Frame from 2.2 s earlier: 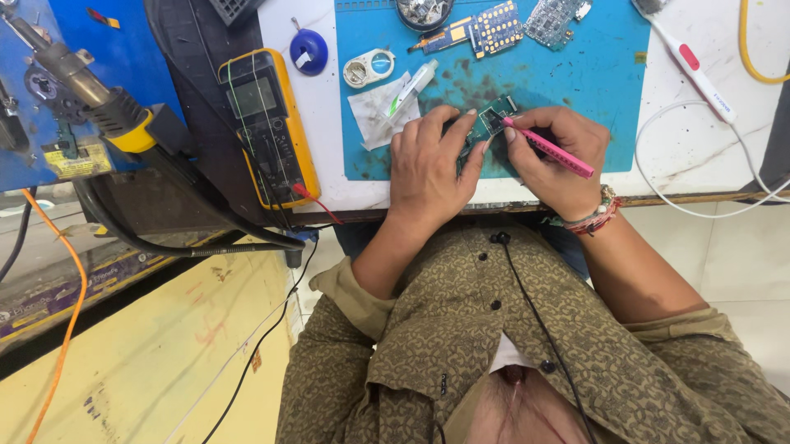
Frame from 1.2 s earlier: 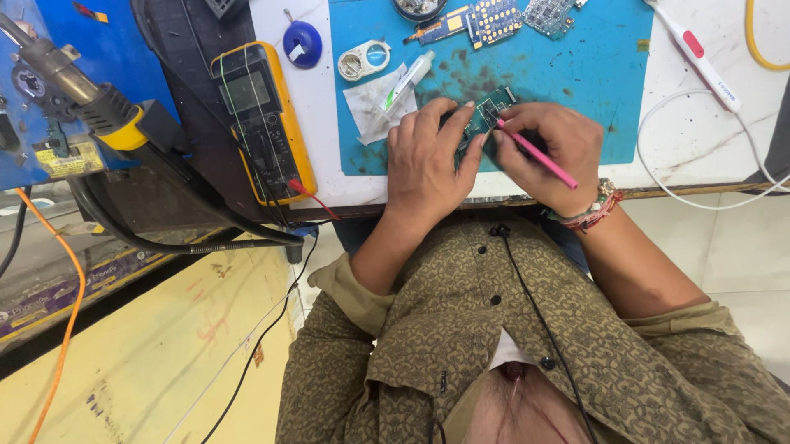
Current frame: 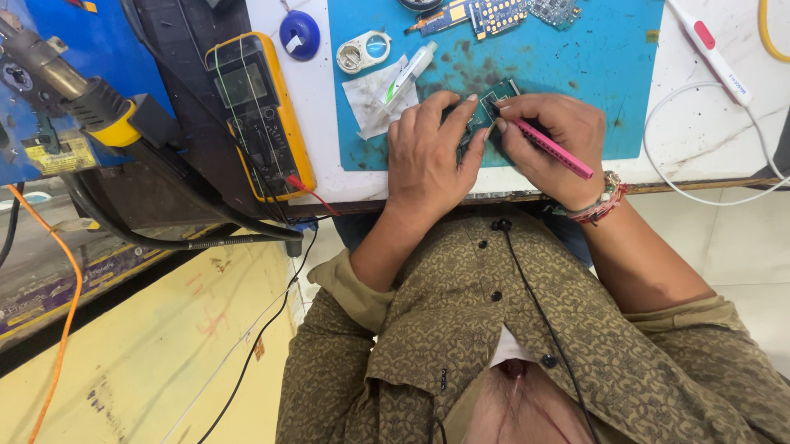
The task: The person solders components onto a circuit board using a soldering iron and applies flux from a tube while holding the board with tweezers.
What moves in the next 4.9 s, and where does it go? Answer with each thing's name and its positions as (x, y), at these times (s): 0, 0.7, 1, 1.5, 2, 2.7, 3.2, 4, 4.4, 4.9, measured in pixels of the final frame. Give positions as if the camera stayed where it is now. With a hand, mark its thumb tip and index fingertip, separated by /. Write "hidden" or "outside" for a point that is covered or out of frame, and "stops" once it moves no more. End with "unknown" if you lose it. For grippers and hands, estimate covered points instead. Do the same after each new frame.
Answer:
pink utility knife: (548, 146) (571, 133) (539, 144) (560, 135) (552, 148) (557, 146) (557, 146) (556, 146) stops
green circuit board: (488, 107) (491, 113) (500, 120) (478, 115) (494, 109) (495, 106) (496, 106) stops
right hand: (504, 121)/(509, 113) (521, 101)/(529, 74) (519, 107)/(517, 88) (518, 108)/(525, 78) (510, 130)/(509, 111) (511, 129)/(510, 118) (510, 129)/(511, 119) (509, 132)/(510, 121) stops

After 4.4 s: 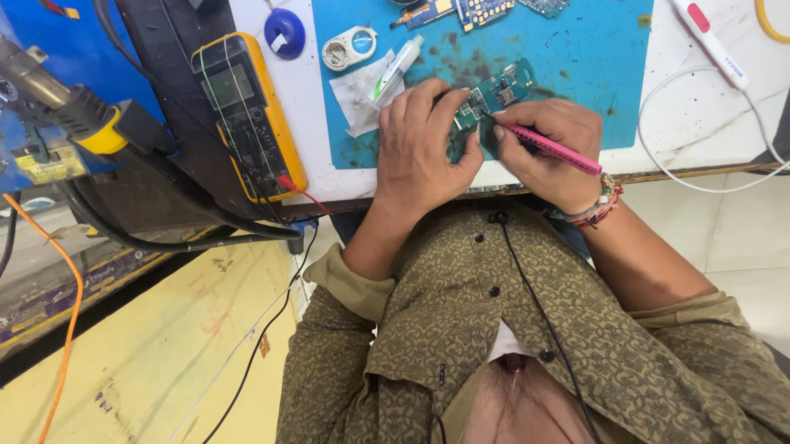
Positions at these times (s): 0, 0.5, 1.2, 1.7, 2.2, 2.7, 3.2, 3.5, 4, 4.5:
pink utility knife: (549, 146) (546, 147) (546, 144) (545, 144) (548, 145) (574, 148) (563, 132) stops
left hand: (474, 139)/(463, 90) (477, 137)/(463, 92) (476, 138)/(462, 93) (475, 139)/(462, 92) (475, 137)/(462, 92) (480, 150)/(465, 140) (481, 137)/(478, 109) stops
right hand: (500, 130)/(503, 118) (499, 131)/(502, 119) (498, 126)/(499, 116) (498, 127)/(498, 117) (499, 130)/(502, 120) (510, 142)/(515, 131) (509, 111)/(512, 105) stops

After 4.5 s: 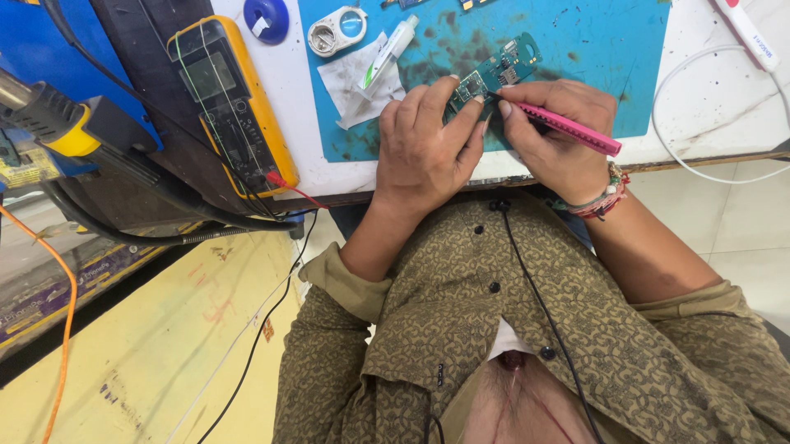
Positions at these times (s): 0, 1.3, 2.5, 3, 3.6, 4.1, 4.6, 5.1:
pink utility knife: (564, 125) (564, 124) (565, 124) (585, 143) (560, 139) stops
right hand: (507, 104)/(510, 97) (508, 105)/(509, 98) (509, 107)/(509, 93) (547, 106)/(550, 94) (510, 107)/(513, 102) stops

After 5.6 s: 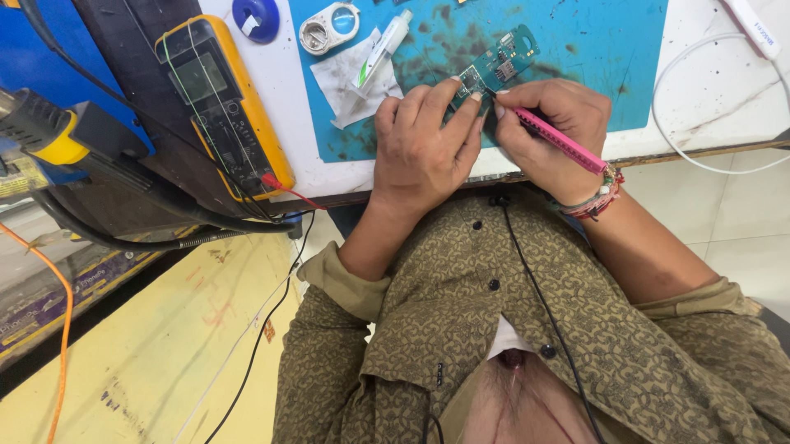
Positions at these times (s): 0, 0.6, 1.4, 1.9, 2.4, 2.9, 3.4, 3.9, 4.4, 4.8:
pink utility knife: (553, 136) (553, 135) (557, 62) (595, 47) stops
green circuit board: (488, 69) (487, 68) (489, 76) (484, 86) stops
white flux tube: (383, 48) (383, 48) (383, 48) (367, 53) (374, 58) (423, 84) (428, 87) stops
metal tweezers: hidden hidden hidden hidden hidden (647, 95) (553, 81) stops
left hand: (478, 122)/(476, 94) (477, 122)/(475, 94) (472, 128)/(453, 139) (373, 81)/(334, 48) (376, 87)/(356, 61) (417, 110)/(405, 76) (419, 112)/(410, 81) (421, 114)/(414, 83) stops
right hand: (504, 105)/(507, 103) (502, 105)/(506, 101) (544, 85)/(561, 69) (710, 5)/outside outside (584, 75)/(593, 61) (508, 76)/(505, 54) (513, 78)/(508, 57) stops

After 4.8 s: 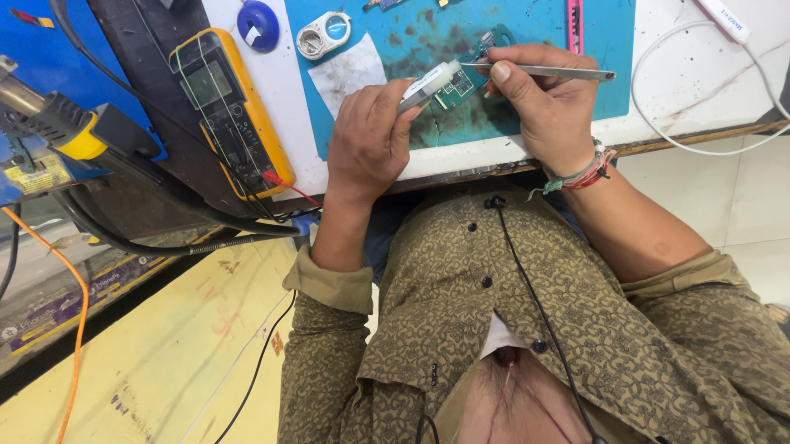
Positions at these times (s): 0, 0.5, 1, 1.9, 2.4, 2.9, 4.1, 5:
green circuit board: (474, 73) (474, 73) (474, 73) (471, 65) (470, 65) (468, 66) (446, 60) (446, 60)
white flux tube: (425, 86) (425, 85) (380, 53) (371, 49) stops
metal tweezers: (539, 70) (540, 74) (545, 109) (507, 134) (501, 135) (537, 112) outside outside
black soldering iron: hidden hidden hidden hidden hidden hidden (207, 115) (489, 84)
left hand: (415, 107)/(409, 81) (417, 107)/(408, 78) (405, 87)/(372, 58) (456, 120)/(452, 94) (457, 121)/(451, 95) (455, 121)/(451, 94) (205, 101)/(202, 87) (511, 179)/(516, 156)
right hand: (498, 68)/(493, 53) (504, 72)/(499, 54) (508, 106)/(509, 78) (496, 126)/(487, 111) (489, 141)/(477, 122) (528, 105)/(517, 86) (480, 219)/(479, 202) (466, 136)/(484, 104)

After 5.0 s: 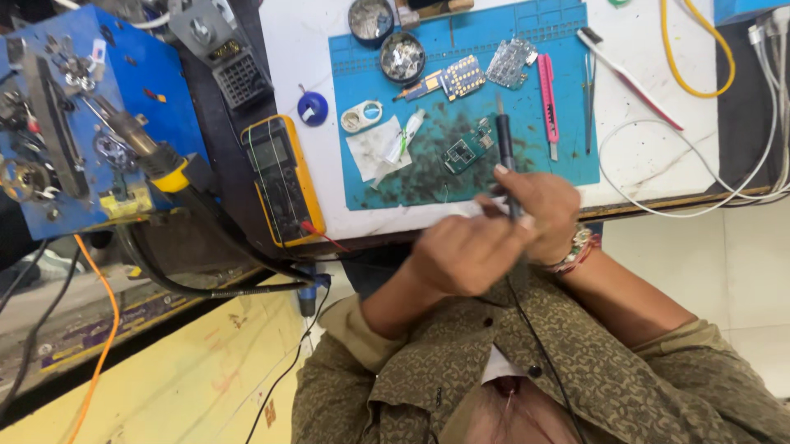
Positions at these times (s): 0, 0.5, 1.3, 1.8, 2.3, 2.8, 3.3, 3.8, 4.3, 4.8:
green circuit board: (473, 146) (473, 146) (476, 126) stops
black soldering iron: (506, 158) (566, 192) (536, 198) stops
left hand: (525, 232)/(529, 213) (461, 169)/(457, 158) (469, 171)/(468, 161) stops
right hand: (486, 198)/(502, 173) (548, 168)/(551, 164) (507, 178)/(516, 173) stops

